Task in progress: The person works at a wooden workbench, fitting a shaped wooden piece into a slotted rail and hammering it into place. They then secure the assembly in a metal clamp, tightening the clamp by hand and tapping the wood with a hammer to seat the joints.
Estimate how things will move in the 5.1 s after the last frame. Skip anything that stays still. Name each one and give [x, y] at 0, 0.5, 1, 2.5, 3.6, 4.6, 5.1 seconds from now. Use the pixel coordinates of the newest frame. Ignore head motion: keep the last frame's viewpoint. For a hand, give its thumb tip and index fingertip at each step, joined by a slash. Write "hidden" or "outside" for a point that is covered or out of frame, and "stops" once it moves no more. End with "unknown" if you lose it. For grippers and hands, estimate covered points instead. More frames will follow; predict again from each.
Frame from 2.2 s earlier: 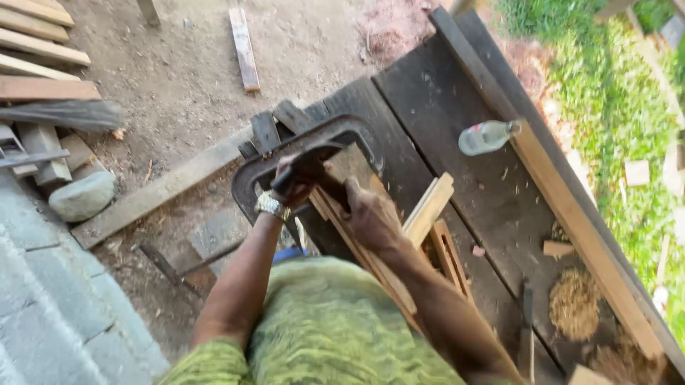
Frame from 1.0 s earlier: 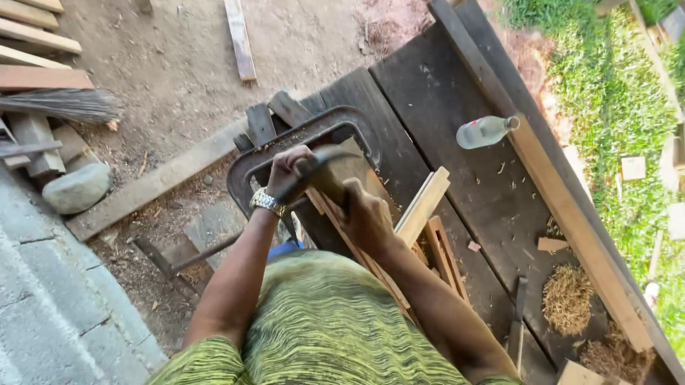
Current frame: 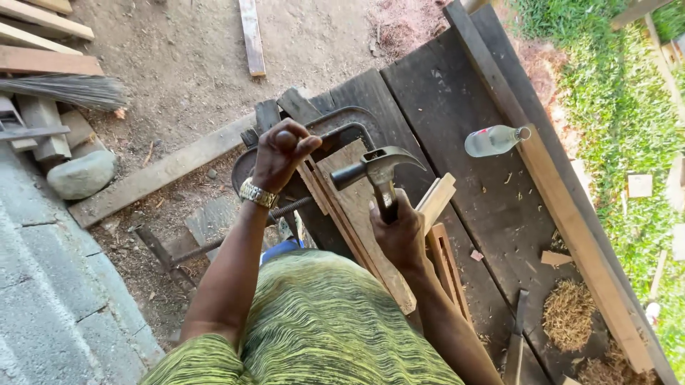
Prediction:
claw hammer: [382, 186] [380, 193] [374, 195] [325, 187] [340, 175] [323, 174] [322, 175]
wooden-handled chisel: [285, 141] [272, 153] [273, 153] hidden hidden hidden hidden
left hand: [317, 138]/[308, 140] [302, 143]/[295, 153] [303, 143]/[295, 154] [326, 170]/[318, 164] [330, 157]/[319, 159] [323, 162]/[318, 162] [326, 168]/[315, 165]
right hand: [372, 203]/[387, 200] [368, 211]/[381, 212] [366, 214]/[379, 211] [351, 203]/[351, 188] [343, 202]/[352, 180] [343, 197]/[348, 185] [347, 192]/[351, 186]

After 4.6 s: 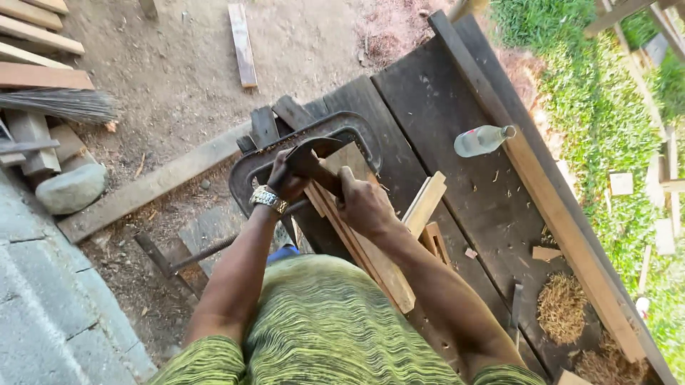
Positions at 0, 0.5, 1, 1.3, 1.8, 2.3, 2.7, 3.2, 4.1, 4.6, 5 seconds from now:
claw hammer: [319, 173] [318, 174] [321, 176] [322, 179] [360, 173] [373, 183] [391, 184] [402, 176] [397, 180] stops
wooden-handled chisel: hidden hidden hidden hidden [303, 147] [295, 130] [284, 123] [280, 122] [310, 134] [314, 136] [316, 139]
left hand: [318, 163]/[313, 163] [320, 170]/[310, 167] [323, 168]/[316, 164] [325, 168]/[317, 165] [328, 154]/[315, 161] [319, 124]/[309, 132] [263, 75]/[265, 92] [310, 120]/[295, 115] [336, 136]/[322, 140] [340, 137]/[324, 142] [341, 141]/[326, 144]
right hand: [339, 195]/[343, 182] [342, 189]/[346, 183] [343, 192]/[346, 177] [343, 201]/[345, 186] [365, 197]/[371, 182] [375, 201]/[383, 190] [383, 200]/[387, 193] stops

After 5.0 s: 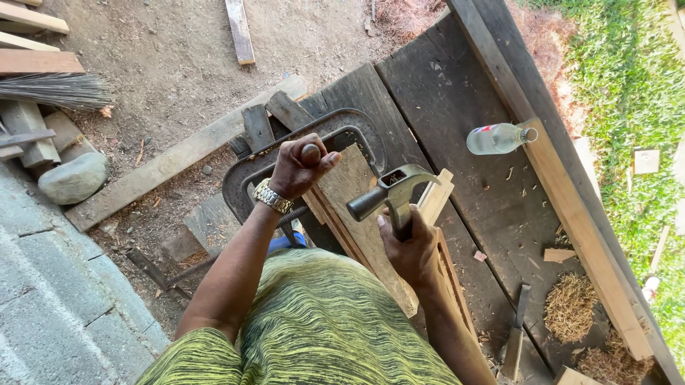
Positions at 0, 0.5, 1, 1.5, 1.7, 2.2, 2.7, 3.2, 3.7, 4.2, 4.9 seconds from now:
claw hammer: [398, 203] [393, 201] [359, 199] [349, 205] [374, 207] [383, 203] [390, 196] [387, 191] [377, 203] [385, 241] [341, 195]
wooden-handled chisel: [310, 155] [322, 169] [307, 169] [290, 169] [284, 169] [311, 151] [326, 153] [331, 163] [335, 175] [319, 188] hidden
left hand: [339, 157]/[322, 160] [347, 173]/[327, 174] [340, 187]/[330, 189] [324, 191]/[318, 186] [319, 161]/[308, 166] [340, 154]/[324, 157] [352, 157]/[334, 158] [353, 165]/[336, 167] [343, 180]/[334, 175] [342, 181]/[327, 186] [334, 185]/[324, 184]
right hand: [381, 219]/[388, 213] [379, 217]/[388, 213] [372, 224]/[379, 211] [368, 227]/[371, 206] [374, 225]/[383, 205] [377, 222]/[390, 204] [381, 211]/[394, 199] [378, 208]/[391, 198] [376, 224]/[384, 205] [374, 238]/[392, 214] [359, 221]/[366, 202]

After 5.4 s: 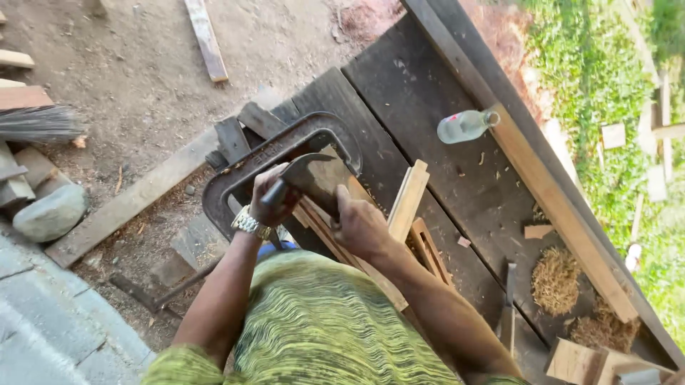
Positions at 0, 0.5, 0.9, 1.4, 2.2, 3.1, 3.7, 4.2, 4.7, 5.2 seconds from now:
claw hammer: [318, 192] [303, 203] [311, 199] [347, 190] [351, 201] [340, 202] [335, 203] [329, 203] [297, 196] [261, 201]
wooden-handled chisel: hidden hidden hidden [268, 181] [241, 177] [239, 179] [239, 180] [254, 183] [255, 186] [248, 192]
left hand: [296, 193]/[292, 183] [289, 190]/[291, 185] [287, 187]/[291, 190] [291, 160]/[281, 173] [264, 162]/[260, 173] [261, 163]/[259, 174] [261, 164]/[259, 176] [272, 168]/[268, 178] [274, 175]/[267, 181] [285, 186]/[279, 173]
right hand: [334, 217]/[342, 202] [330, 217]/[334, 204] [331, 215]/[331, 193] [345, 211]/[352, 200] [340, 219]/[343, 209] [330, 219]/[335, 208] [327, 221]/[332, 213] [322, 220]/[330, 215] [303, 216]/[306, 201] [289, 211]/[281, 195]

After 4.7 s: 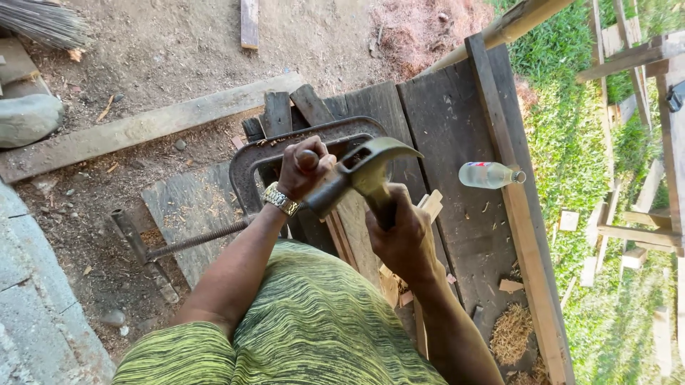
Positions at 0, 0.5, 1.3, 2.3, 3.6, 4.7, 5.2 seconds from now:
claw hammer: [372, 186] [336, 179] [344, 194] [327, 211] [336, 173] [336, 177] [340, 179]
wooden-handled chisel: [307, 160] [299, 164] [285, 170] [313, 179] hidden hidden hidden
left hand: [330, 157]/[319, 160] [324, 170]/[321, 155] [315, 170]/[309, 171] [327, 178]/[326, 176] [312, 162]/[313, 163] [339, 179]/[336, 170] [339, 179]/[332, 175]
right hand: [370, 207]/[381, 193] [359, 198]/[359, 180] [369, 207]/[366, 189] [350, 205]/[350, 192] [355, 188]/[357, 169] [365, 196]/[364, 182] [369, 207]/[372, 194]

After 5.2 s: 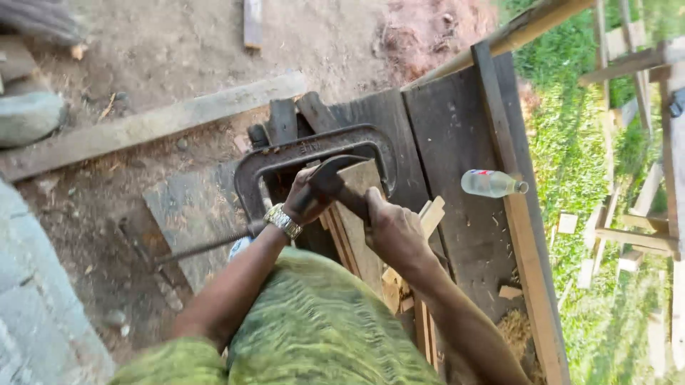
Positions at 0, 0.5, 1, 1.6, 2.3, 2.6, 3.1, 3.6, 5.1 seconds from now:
claw hammer: [342, 192] [371, 188] [373, 192] [367, 195] [361, 194] [341, 189] [344, 190] [349, 195] [353, 204]
wooden-handled chisel: hidden [312, 168] [298, 155] [317, 169] [319, 173] hidden hidden hidden hidden
left hand: [341, 190]/[334, 185] [336, 161]/[327, 168] [328, 149]/[323, 159] [345, 165]/[332, 171] [340, 177]/[330, 172] [338, 183]/[327, 175] [343, 183]/[337, 179] [348, 185]/[341, 180] [354, 191]/[344, 186]
right hand: [371, 220]/[374, 208] [388, 216]/[391, 198] [389, 211]/[392, 194] [383, 214]/[387, 197] [377, 217]/[382, 197] [366, 214]/[370, 197] [375, 212]/[378, 201] [377, 223]/[381, 208] [373, 232]/[379, 220]

